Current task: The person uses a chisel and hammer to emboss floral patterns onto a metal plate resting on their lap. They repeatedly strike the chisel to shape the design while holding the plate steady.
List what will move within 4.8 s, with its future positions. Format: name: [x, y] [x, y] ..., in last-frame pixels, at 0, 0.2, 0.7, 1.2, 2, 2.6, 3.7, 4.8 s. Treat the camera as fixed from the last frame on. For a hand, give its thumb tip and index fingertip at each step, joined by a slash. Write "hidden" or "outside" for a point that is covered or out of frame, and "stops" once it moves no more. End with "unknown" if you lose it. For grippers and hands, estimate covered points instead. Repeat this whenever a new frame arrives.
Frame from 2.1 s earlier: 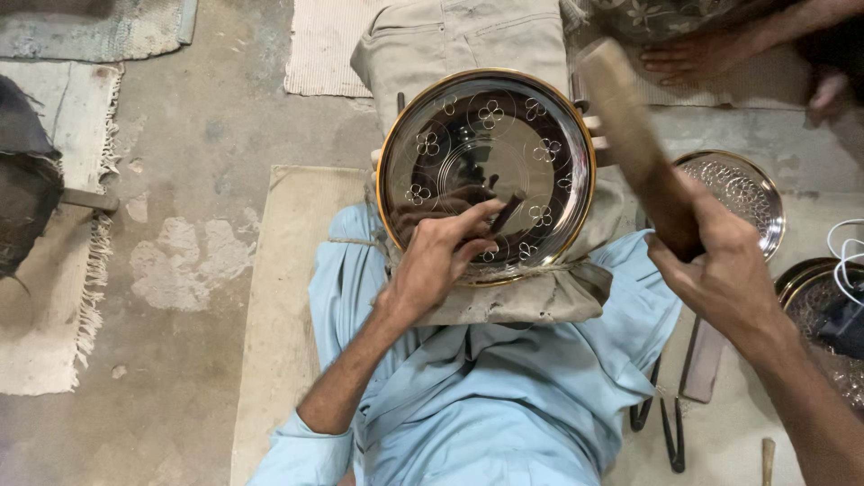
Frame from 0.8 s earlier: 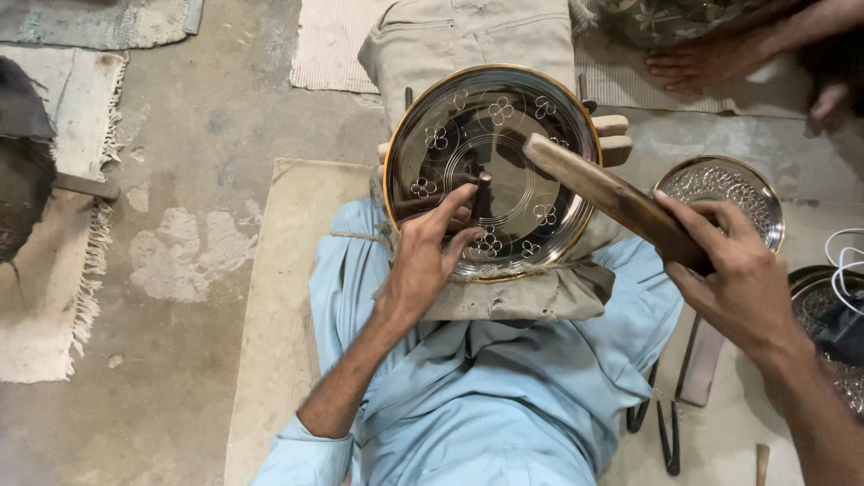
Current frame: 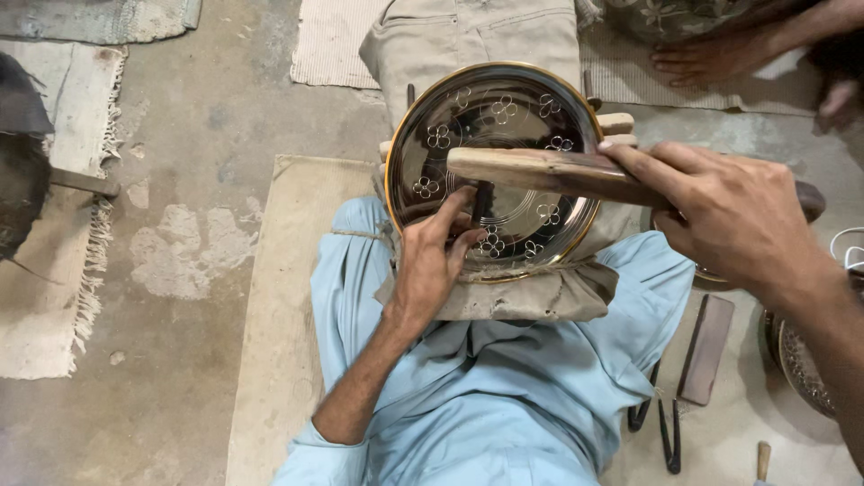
wooden mallet stick: [621, 181] [606, 145] [597, 136] [584, 142] [645, 185] [659, 274] [638, 280] [598, 153]
small dark metal chisel: [482, 205] [481, 199] [472, 205] [467, 215] [462, 217] [554, 250] [524, 233] [472, 212]
left hand: [479, 233]/[475, 188] [481, 230]/[471, 188] [478, 234]/[465, 189] [475, 241]/[456, 197] [484, 235]/[462, 198] [512, 261]/[555, 236] [483, 255]/[536, 216] [485, 237]/[464, 191]
right hand: [663, 215]/[619, 151] [642, 205]/[627, 119] [638, 194]/[620, 113] [634, 190]/[607, 105] [679, 201]/[622, 145] [635, 311]/[659, 292] [628, 325]/[641, 304] [658, 192]/[614, 114]

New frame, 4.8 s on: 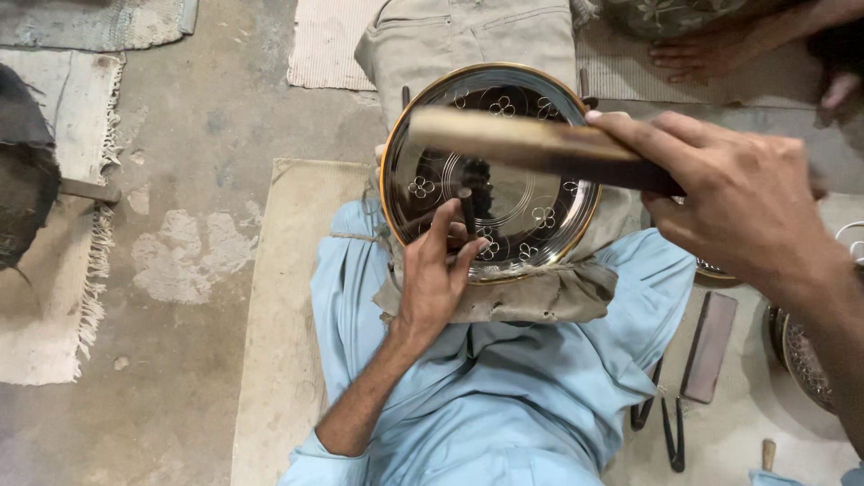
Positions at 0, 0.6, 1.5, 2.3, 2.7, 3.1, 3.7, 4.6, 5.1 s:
wooden mallet stick: [594, 155] [631, 213] [676, 293] [609, 175] [579, 140] [615, 169] [620, 169] [623, 299] [628, 269]
small dark metal chisel: [468, 216] [499, 218] [523, 255] [455, 218] [454, 220] [447, 224] [480, 217] [538, 265] [516, 234]
left hand: [482, 241]/[460, 195] [493, 250]/[493, 203] [486, 279]/[531, 243] [467, 243]/[446, 199] [469, 245]/[447, 205] [467, 241]/[437, 204] [489, 246]/[472, 193] [502, 270]/[549, 249] [484, 265]/[530, 218]
right hand: [656, 194]/[610, 116] [672, 252]/[635, 186] [637, 320]/[657, 292] [651, 224]/[630, 152] [626, 189]/[589, 108] [623, 179]/[568, 141] [672, 218]/[630, 142] [631, 338]/[645, 294] [649, 311]/[656, 263]

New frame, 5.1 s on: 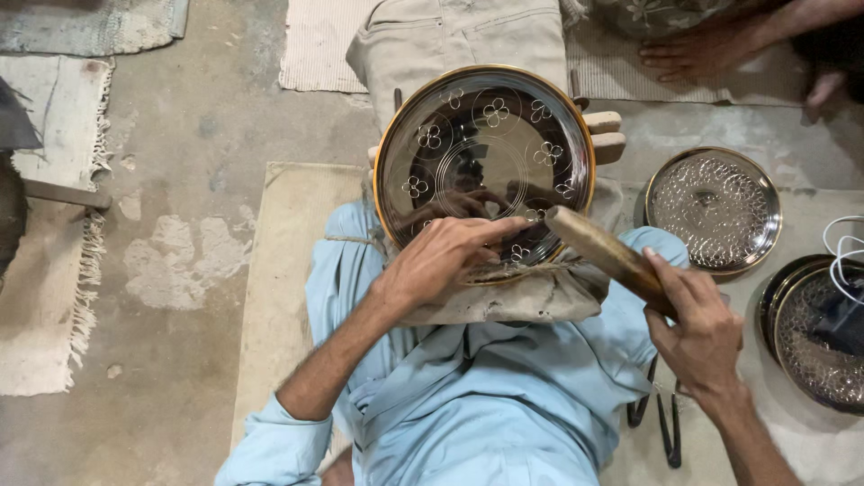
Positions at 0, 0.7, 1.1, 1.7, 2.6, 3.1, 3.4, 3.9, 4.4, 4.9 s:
wooden mallet stick: [625, 265] [630, 242] [628, 169] [598, 153] [626, 235] [626, 281] [661, 322] [679, 353] [636, 306] [654, 307]
small dark metal chisel: [513, 231] [488, 217] [458, 218] [468, 215] [512, 226] [519, 241] [532, 260] [540, 273] [526, 240] [544, 254]
left hand: [482, 262]/[527, 214] [488, 245]/[484, 196] [480, 242]/[452, 200] [483, 244]/[461, 202] [500, 255]/[514, 206] [498, 269]/[532, 227] [495, 271]/[539, 244] [505, 280]/[548, 258] [508, 264]/[549, 231] [503, 266]/[549, 240]
right hand: [646, 306]/[653, 258] [668, 286]/[657, 227] [666, 204]/[646, 141] [641, 191]/[614, 122] [658, 287]/[654, 224] [642, 333]/[655, 274] [634, 350]/[683, 303] [617, 361]/[655, 341] [628, 356]/[660, 301] [632, 347]/[669, 288]

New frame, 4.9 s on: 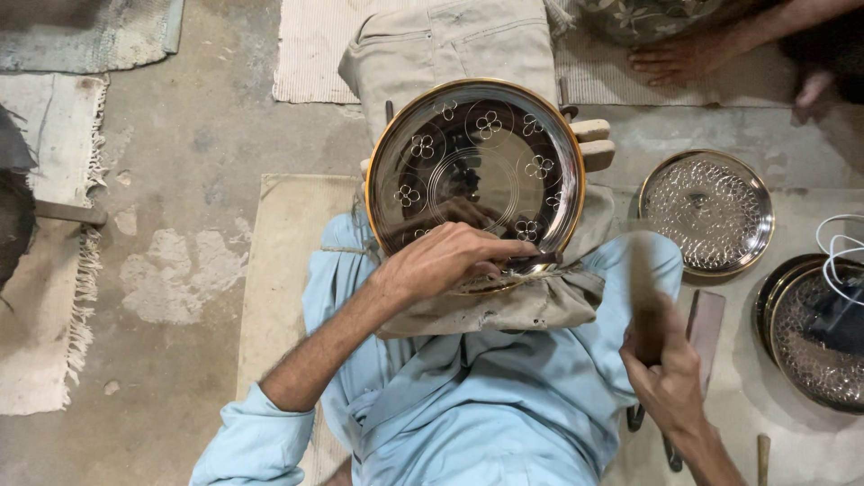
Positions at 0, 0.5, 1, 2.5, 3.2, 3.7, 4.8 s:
wooden mallet stick: [645, 308] [642, 246] [607, 211] [600, 184] [675, 268] [650, 315] [645, 296]
small dark metal chisel: [532, 259] [505, 236] [461, 227] [482, 223] [507, 246] [529, 264] [533, 254]
left hand: [492, 272]/[536, 245] [483, 263]/[503, 215] [471, 253]/[451, 206] [482, 257]/[476, 209] [491, 272]/[523, 229] [486, 278]/[530, 251] [498, 269]/[539, 240]
right hand: [625, 348]/[658, 288] [641, 307]/[654, 229] [641, 261]/[634, 191] [643, 248]/[623, 171] [633, 321]/[656, 284] [622, 353]/[651, 313] [637, 343]/[668, 293]

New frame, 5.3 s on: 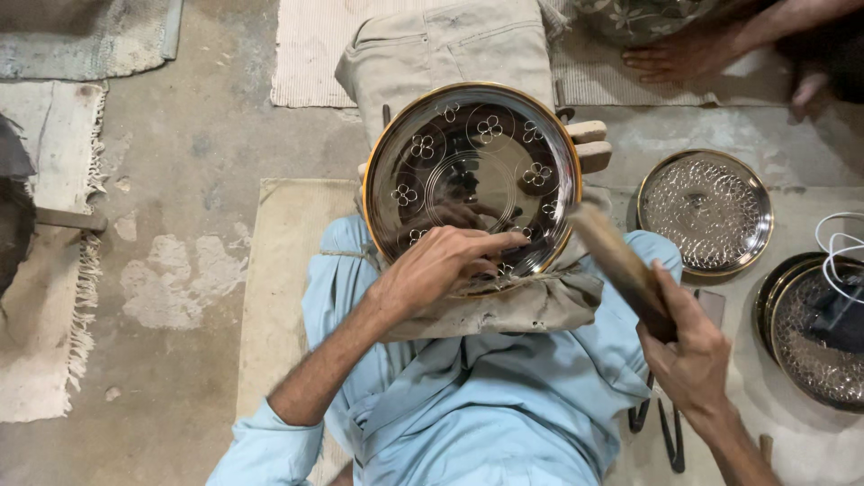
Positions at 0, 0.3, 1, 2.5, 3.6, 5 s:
wooden mallet stick: [632, 279] [663, 232] [630, 207] [603, 169] [616, 287] [633, 288]
small dark metal chisel: [512, 244] [500, 236] [462, 228] [479, 227] [524, 255] [531, 254]
left hand: [476, 273]/[523, 236] [483, 259]/[498, 212] [472, 254]/[455, 211] [481, 256]/[475, 214] [486, 279]/[532, 238] [498, 269]/[536, 239]
right hand: [643, 323]/[662, 268] [645, 276]/[678, 212] [660, 233]/[603, 181] [636, 229]/[626, 153] [634, 340]/[642, 283] [648, 323]/[666, 280]

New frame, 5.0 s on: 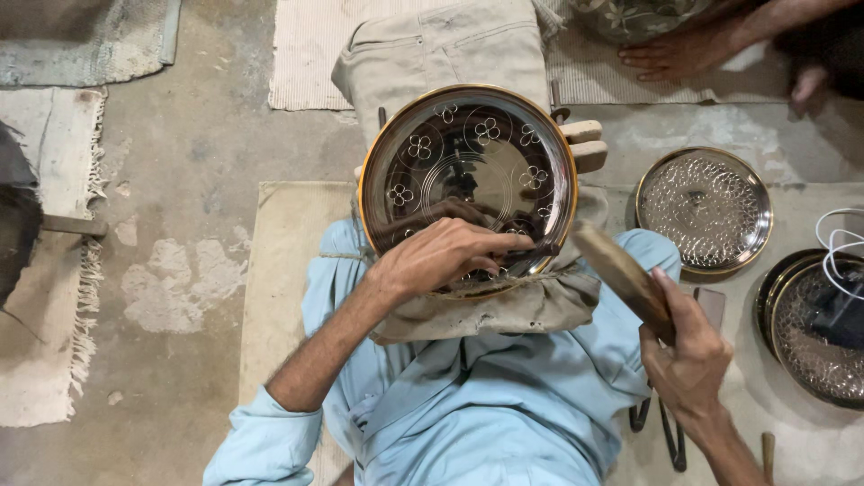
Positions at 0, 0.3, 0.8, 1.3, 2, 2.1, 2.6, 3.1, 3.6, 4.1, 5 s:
wooden mallet stick: [632, 286] [669, 266] [664, 178] [596, 160] [569, 150] [571, 159] [549, 147] [585, 155] [648, 153] [612, 199] [635, 242]
small dark metal chisel: [528, 254] [510, 245] [488, 227] [463, 225] [444, 233] [444, 233] [453, 226] [473, 223] [495, 231] [498, 235] [502, 242]
left hand: [495, 269]/[533, 238] [491, 267]/[526, 229] [474, 255]/[483, 210] [472, 254]/[454, 211] [468, 249]/[436, 218] [467, 248]/[437, 218] [471, 246]/[446, 212] [479, 250]/[464, 206] [486, 261]/[490, 213] [487, 262]/[498, 215] [483, 270]/[515, 229]
right hand: [648, 321]/[664, 278] [641, 298]/[671, 254] [650, 232]/[681, 166] [642, 200]/[614, 129] [628, 185]/[576, 104] [632, 196]/[569, 122] [614, 185]/[575, 117] [639, 219]/[622, 155] [631, 242]/[638, 204] [638, 266]/[634, 215] [631, 287]/[648, 252]

